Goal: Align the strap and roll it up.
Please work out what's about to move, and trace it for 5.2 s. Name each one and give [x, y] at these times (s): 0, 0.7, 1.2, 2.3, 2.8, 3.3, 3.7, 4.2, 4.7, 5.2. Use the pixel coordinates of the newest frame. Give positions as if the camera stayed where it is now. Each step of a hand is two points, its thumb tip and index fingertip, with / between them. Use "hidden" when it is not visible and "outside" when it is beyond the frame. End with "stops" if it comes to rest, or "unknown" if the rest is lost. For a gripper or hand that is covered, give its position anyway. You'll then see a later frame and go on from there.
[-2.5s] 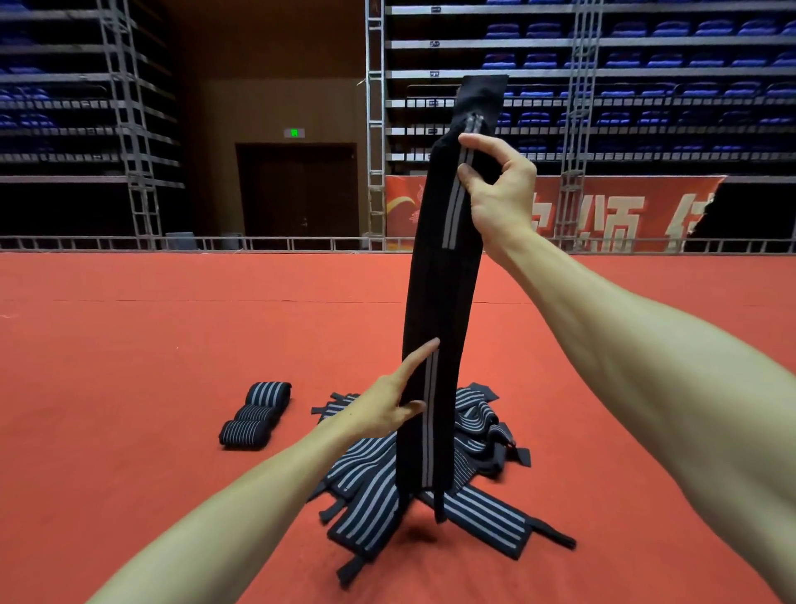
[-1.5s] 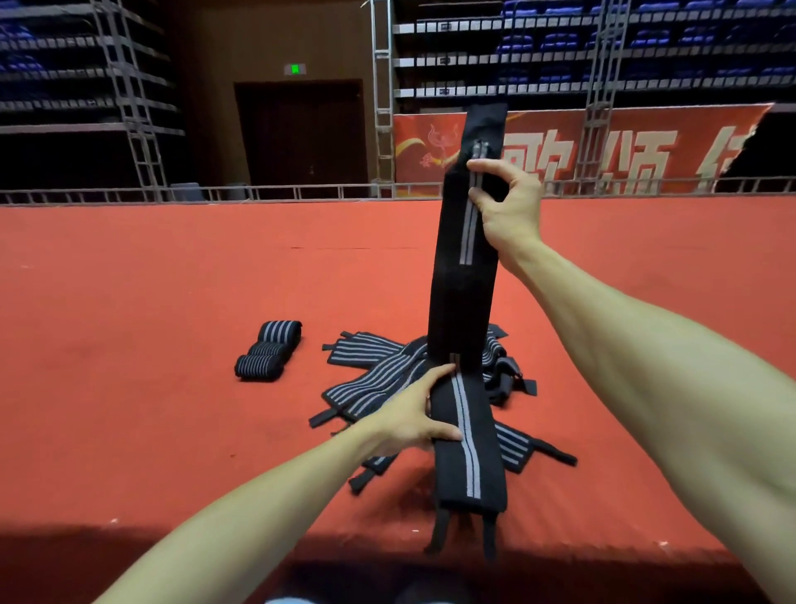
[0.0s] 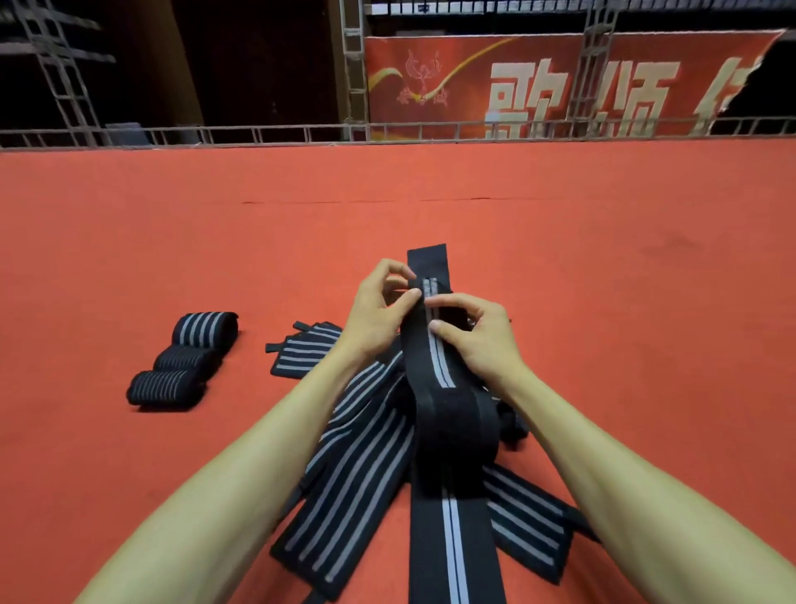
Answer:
black strap with two grey centre stripes: [453, 417] [446, 385] [440, 378] [438, 352] [437, 352] [438, 347] [435, 345] stops
left hand: [415, 291]/[413, 279] [407, 285]/[415, 272] [411, 276]/[408, 273] [424, 273]/[423, 270] [424, 276]/[422, 262] [428, 273]/[432, 251] [421, 267]/[423, 252] [426, 272]/[427, 254] [421, 264]/[424, 250] [414, 271]/[422, 264]
right hand: [432, 325]/[425, 304] [430, 294]/[425, 281] [430, 280]/[430, 271] [438, 272]/[439, 270] [436, 274]/[442, 257] [436, 276]/[445, 260] [429, 270]/[436, 247] [434, 266]/[436, 254] [427, 270]/[426, 252] [421, 270]/[425, 260]

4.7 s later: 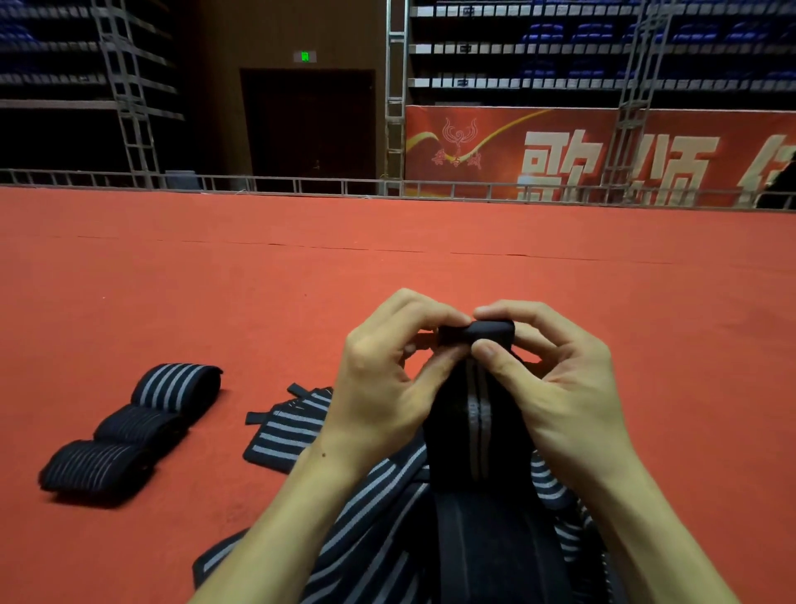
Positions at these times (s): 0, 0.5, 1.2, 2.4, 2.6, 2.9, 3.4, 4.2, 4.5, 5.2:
black strap with two grey centre stripes: [485, 473] [479, 469] [483, 447] [474, 421] [475, 413] [474, 416] [469, 423] [477, 402] [482, 402] [477, 397]
left hand: [462, 335]/[470, 314] [449, 343]/[464, 334] [469, 350]/[466, 287] [479, 347]/[464, 297] [470, 348]/[467, 285] [474, 359]/[461, 285] [452, 385]/[474, 310] [466, 353]/[455, 294] [462, 372]/[471, 310] [461, 352]/[453, 279]
right hand: [471, 345]/[472, 317] [463, 345]/[471, 330] [470, 359]/[491, 287] [464, 381]/[496, 300] [489, 343]/[481, 296] [473, 339]/[486, 319] [485, 367]/[476, 321] [473, 368]/[485, 292] [508, 317]/[479, 314] [466, 337]/[488, 297]

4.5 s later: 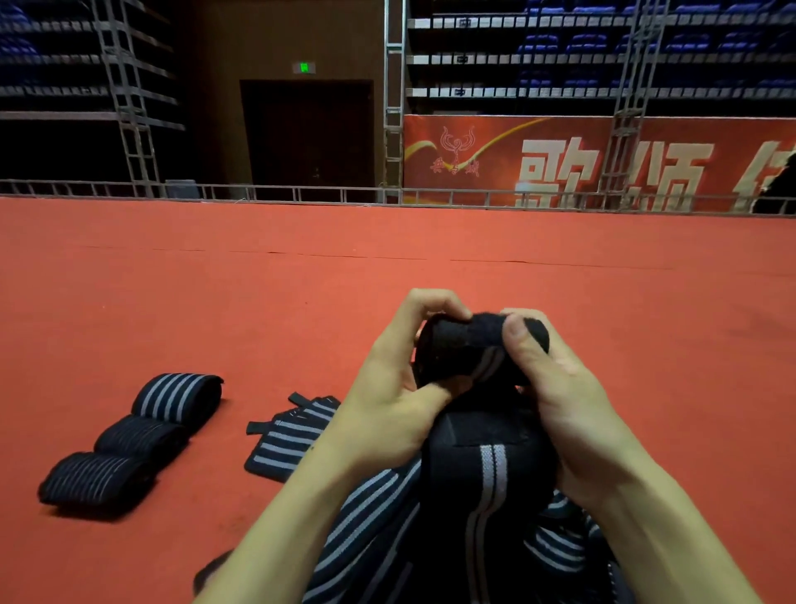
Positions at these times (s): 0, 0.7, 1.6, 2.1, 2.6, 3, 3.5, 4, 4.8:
black strap with two grey centre stripes: [485, 411] [480, 405] [485, 424] [477, 388] [477, 384] [476, 377] [465, 379] [437, 416] [56, 556]
left hand: [464, 380]/[472, 318] [464, 361]/[454, 288] [501, 346]/[474, 320] [478, 388]/[456, 296] [466, 342]/[474, 341] [465, 381]/[458, 319] [448, 395]/[447, 334] [413, 448]/[411, 377] outside
right hand: [510, 326]/[481, 323] [468, 345]/[490, 305] [477, 371]/[504, 329] [484, 368]/[485, 308] [468, 412]/[494, 334] [486, 383]/[484, 326] [474, 413]/[478, 335] [430, 465]/[443, 383] outside/[29, 534]

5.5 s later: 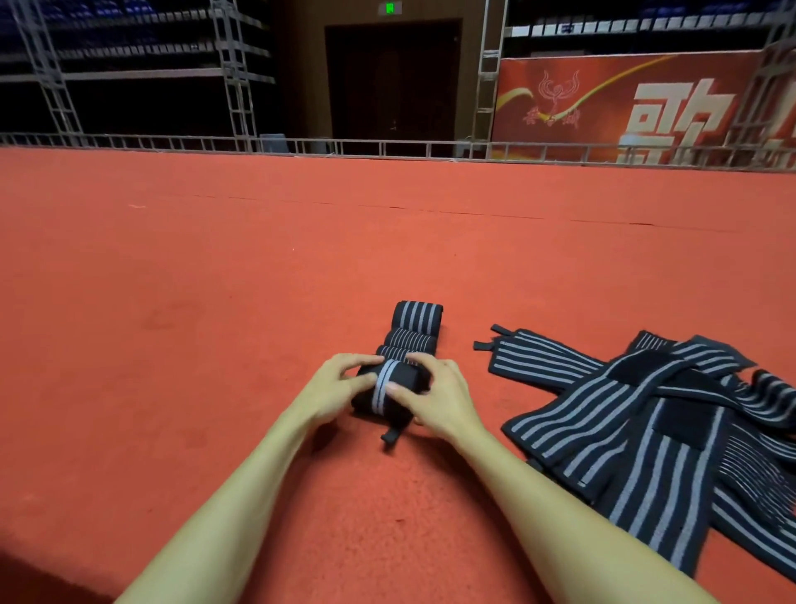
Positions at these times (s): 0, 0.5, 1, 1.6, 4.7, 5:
black strap with four grey stripes and glossy tab: [675, 448] [675, 448] [675, 448] [640, 481] [537, 470] [567, 468]
left hand: [376, 381]/[386, 359] [380, 378]/[384, 366] [445, 401]/[444, 385] [637, 533]/[610, 479] unknown
right hand: [386, 392]/[406, 355] [386, 388]/[401, 367] [520, 405]/[526, 390] [684, 512]/[680, 481] [768, 425]/[765, 393] [758, 417]/[761, 382]

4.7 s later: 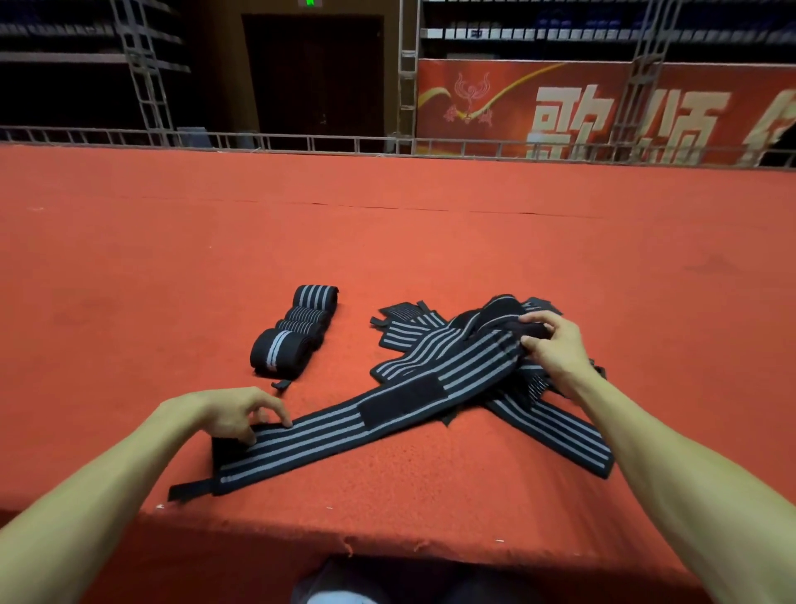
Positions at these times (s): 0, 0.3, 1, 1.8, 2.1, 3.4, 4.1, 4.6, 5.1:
black strap with four grey stripes and glossy tab: [400, 401] [416, 393] [376, 403] [400, 403] [405, 398] [509, 302] [571, 260] [599, 330] [593, 365]
right hand: [525, 345]/[518, 323] [517, 339]/[515, 316] [496, 345]/[490, 328] [441, 338]/[444, 325] [436, 335]/[425, 309] [534, 181]/[532, 142] [645, 80]/[662, 16] [655, 150]/[666, 105] [635, 237]/[635, 207]

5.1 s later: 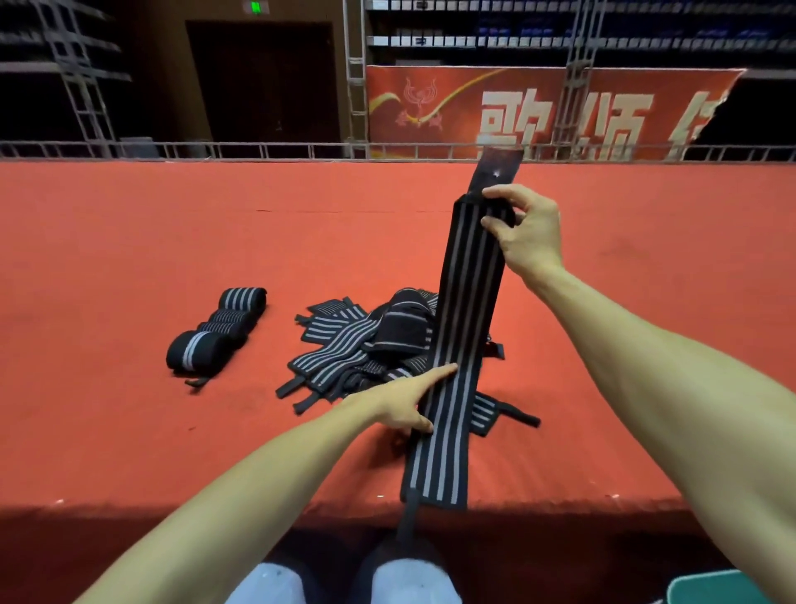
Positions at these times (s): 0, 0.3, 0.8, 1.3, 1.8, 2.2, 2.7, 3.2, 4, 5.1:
black strap with four grey stripes and glossy tab: [463, 336] [470, 351] [472, 369] [468, 372] [463, 365] [467, 359] [462, 365] [461, 359] [460, 379] [455, 409]
black strap with grey stripes and velcro patch: [398, 326] [398, 326] [408, 329] [392, 333] [350, 358] [340, 367] [354, 373] [336, 359] [340, 363] [339, 356]
left hand: [432, 430]/[457, 365] [428, 347]/[429, 339] [399, 334]/[405, 320] [376, 346]/[398, 326] [343, 366]/[354, 349] [333, 369]/[364, 353] [387, 357]/[388, 347] [355, 349]/[382, 328] [362, 344]/[386, 328] [359, 334]/[374, 318]
right hand: [484, 223]/[480, 198] [502, 244]/[498, 219] [499, 268]/[498, 245] [491, 266]/[486, 246] [472, 260]/[465, 239] [476, 259]/[469, 238] [471, 262]/[463, 242] [472, 252]/[464, 231] [450, 286]/[446, 266] [432, 340]/[442, 309]

